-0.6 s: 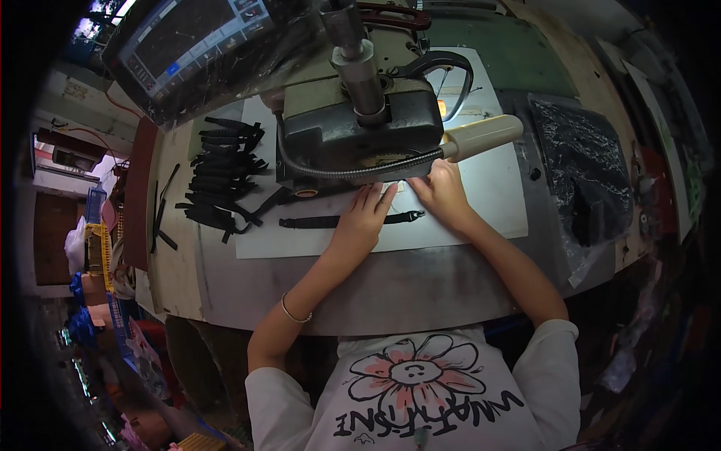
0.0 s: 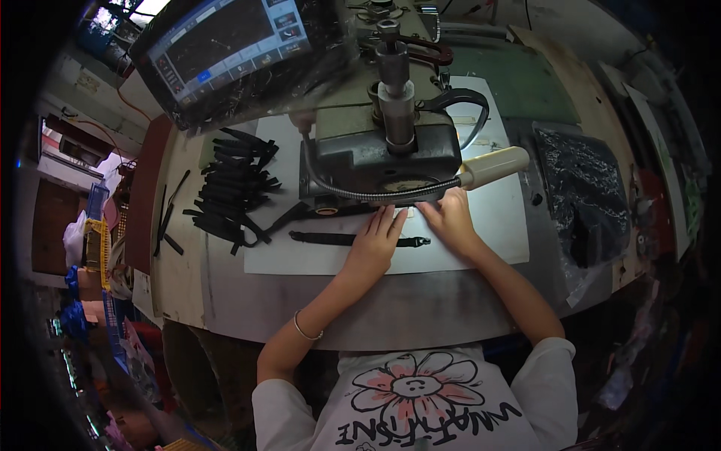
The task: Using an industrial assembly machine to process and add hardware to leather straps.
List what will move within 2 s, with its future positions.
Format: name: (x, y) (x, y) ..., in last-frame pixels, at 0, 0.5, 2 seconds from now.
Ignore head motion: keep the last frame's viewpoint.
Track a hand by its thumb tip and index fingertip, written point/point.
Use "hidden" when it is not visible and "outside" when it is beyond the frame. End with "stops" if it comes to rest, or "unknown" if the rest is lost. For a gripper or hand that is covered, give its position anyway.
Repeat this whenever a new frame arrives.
black leather strap: (363, 209) (366, 205) (318, 221)
left hand: (382, 236)/(403, 207) (402, 237)/(415, 227) (264, 223)/(262, 223)
right hand: (417, 201)/(420, 193) (422, 213)/(427, 206) (357, 226)/(348, 212)

